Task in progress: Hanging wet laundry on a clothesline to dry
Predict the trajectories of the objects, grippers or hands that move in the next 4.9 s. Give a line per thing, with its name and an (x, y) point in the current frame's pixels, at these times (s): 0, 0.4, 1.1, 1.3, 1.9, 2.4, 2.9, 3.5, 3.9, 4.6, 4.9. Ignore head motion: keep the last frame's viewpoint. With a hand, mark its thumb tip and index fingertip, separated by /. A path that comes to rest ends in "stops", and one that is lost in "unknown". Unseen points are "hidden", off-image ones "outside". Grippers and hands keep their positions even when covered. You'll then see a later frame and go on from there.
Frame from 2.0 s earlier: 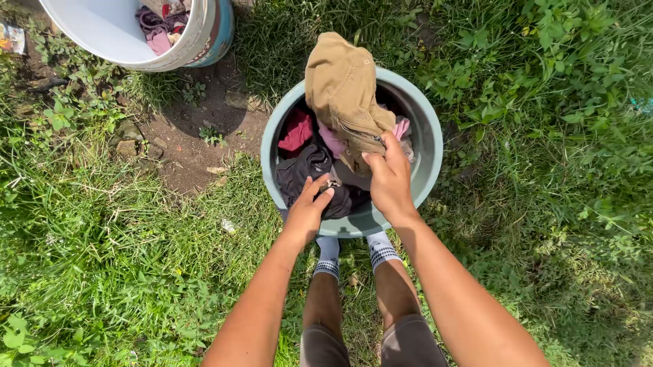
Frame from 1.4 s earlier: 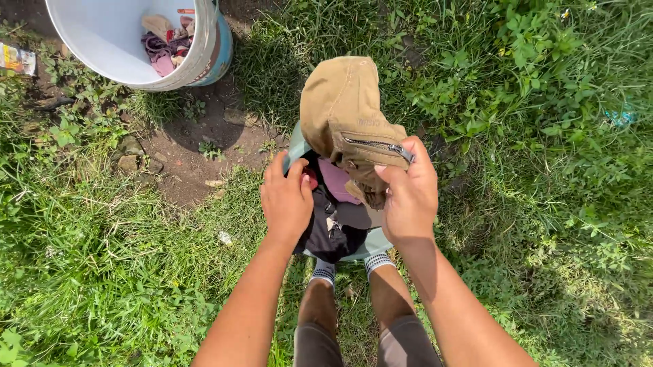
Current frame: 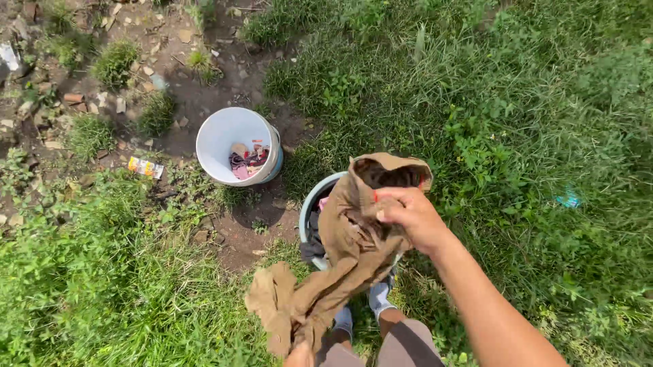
khaki cargo shorts: (342, 250) (423, 191) (570, 111) (487, 55) outside outside (412, 100) (448, 144) (466, 164) (433, 110) (396, 40)
left hand: (317, 331)/(313, 331) (363, 195)/(383, 135) (299, 99)/(272, 70) outside outside outside outside (416, 85)/(452, 50) (500, 50)/(491, 74) outside outside
right hand: (378, 218)/(365, 199) (444, 204)/(415, 187) outside outside outside outside outside outside/(639, 37) outside (440, 129)/(442, 129) (463, 98)/(464, 92)

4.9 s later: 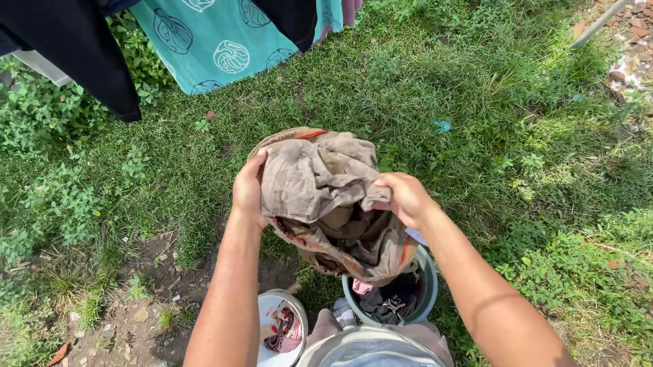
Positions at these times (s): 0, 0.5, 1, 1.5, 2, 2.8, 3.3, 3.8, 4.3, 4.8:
khaki cargo shorts: (332, 202) (348, 203) (376, 219) (375, 216) (363, 193) (354, 197) (376, 211) (378, 206) (357, 208) (352, 221)
left hand: (267, 153)/(283, 148) (367, 236)/(347, 216) (317, 186)/(325, 177) (366, 178)/(369, 182) (342, 163)/(351, 166) (332, 164)/(340, 176) (377, 203)/(350, 197) (392, 180)/(371, 179) (363, 171)/(365, 184) (337, 162)/(350, 176)
right hand: (375, 186)/(371, 182) (367, 176)/(358, 180) (426, 171)/(402, 170) (419, 135)/(412, 142) (420, 186)/(421, 185) (372, 205)/(379, 216) (370, 156)/(378, 172) (397, 137)/(398, 146) (376, 191)/(382, 182) (410, 179)/(409, 171)

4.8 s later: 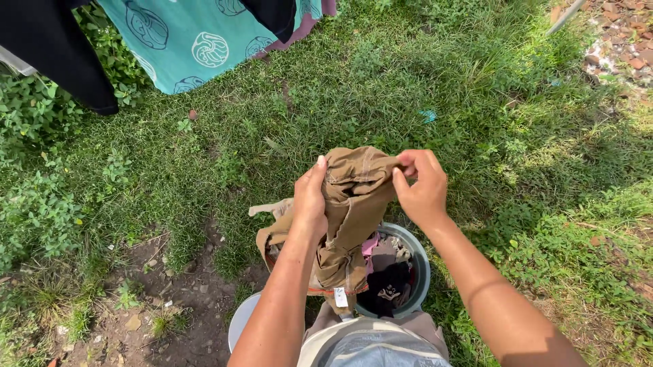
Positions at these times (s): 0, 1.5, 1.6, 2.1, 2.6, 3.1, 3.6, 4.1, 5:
khaki cargo shorts: (342, 214) (383, 195) (379, 197) (336, 185) (345, 162) (363, 166) (342, 207) (357, 198) (391, 217)
left hand: (323, 155)/(338, 169) (375, 134)/(387, 132) (377, 136)/(386, 135) (309, 135)/(322, 139) (357, 185)/(289, 139) (333, 184)/(335, 187) (350, 165)/(346, 169) (336, 158)/(336, 158) (381, 175)/(377, 170)
right hand: (397, 169)/(396, 161) (393, 171)/(392, 171) (374, 195)/(381, 171) (378, 199)/(375, 199) (352, 88)/(361, 125) (419, 103)/(451, 64) (338, 213)/(337, 216) (379, 215)/(389, 227) (421, 169)/(403, 177)

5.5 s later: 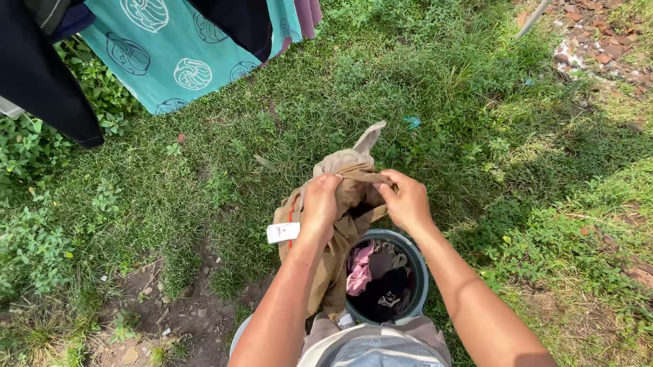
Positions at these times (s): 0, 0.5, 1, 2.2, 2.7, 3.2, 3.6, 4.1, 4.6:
khaki cargo shorts: (332, 214) (366, 235) (366, 241) (361, 219) (405, 185) (352, 208) (300, 201) (315, 185) (347, 202)
left hand: (339, 179)/(343, 185) (348, 219)/(334, 197) (346, 196)/(345, 198) (331, 190)/(326, 185) (325, 229)/(324, 223) (320, 183)/(321, 173) (269, 143)/(272, 137) (282, 127)/(289, 118) (308, 140)/(311, 124)
right hand: (379, 189)/(379, 177) (355, 170)/(350, 170) (374, 174)/(381, 170) (364, 181)/(376, 181) (505, 108)/(522, 108) (468, 187)/(478, 171) (379, 215)/(371, 212) (381, 188)/(376, 176) (441, 174)/(422, 163)

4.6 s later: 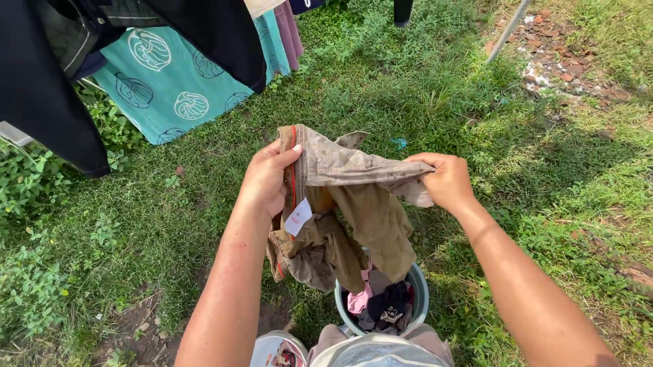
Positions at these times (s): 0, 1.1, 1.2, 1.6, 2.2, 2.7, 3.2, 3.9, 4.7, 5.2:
khaki cargo shorts: (342, 204) (355, 229) (360, 230) (329, 205) (275, 222) (305, 219) (344, 227) (375, 224) (352, 212) (343, 198)
left hand: (303, 148)/(305, 135) (297, 134)/(285, 125) (285, 138)/(276, 133) (282, 130)/(284, 132) (246, 151)/(246, 162) (226, 191)/(226, 199) (346, 170)/(341, 186) (352, 206)/(370, 185) (312, 168)/(307, 150) (273, 156)/(272, 136)
right hand: (424, 175)/(406, 165) (379, 186)/(383, 158) (386, 170)/(392, 138) (359, 247)/(351, 227) (334, 218)/(326, 210) (344, 184)/(342, 178) (313, 238)/(330, 233) (415, 240)/(406, 230) (393, 249)/(400, 235) (428, 213)/(420, 211)

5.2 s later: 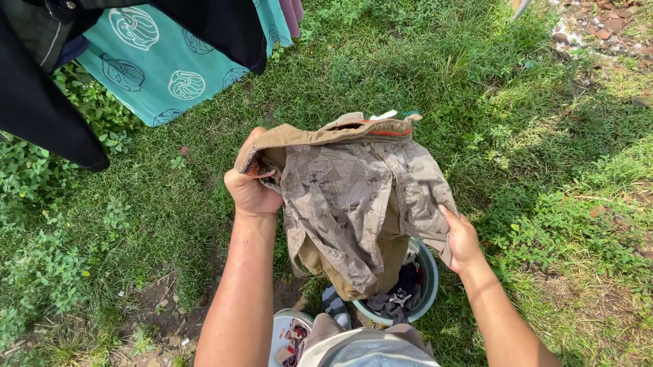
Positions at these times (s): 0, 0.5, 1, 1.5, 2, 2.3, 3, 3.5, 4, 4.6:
khaki cargo shorts: (349, 202) (320, 203) (304, 194) (376, 181) (332, 161) (304, 186) (253, 175) (180, 189) (186, 245) (103, 156)
left hand: (269, 169)/(267, 146) (318, 159)/(314, 148) (267, 149)/(268, 152) (283, 208)/(267, 209) (232, 120)/(208, 129) (278, 164)/(284, 79) (102, 180)/(85, 190) (16, 194)/(28, 184) outside outside
right hand: (440, 209)/(432, 205) (348, 176)/(348, 139) (346, 119)/(348, 138) (420, 87)/(478, 91) (507, 86)/(513, 72) (359, 86)/(402, 91) (369, 84)/(379, 65) (327, 192)/(321, 177) (304, 170)/(285, 140) (276, 11)/outside

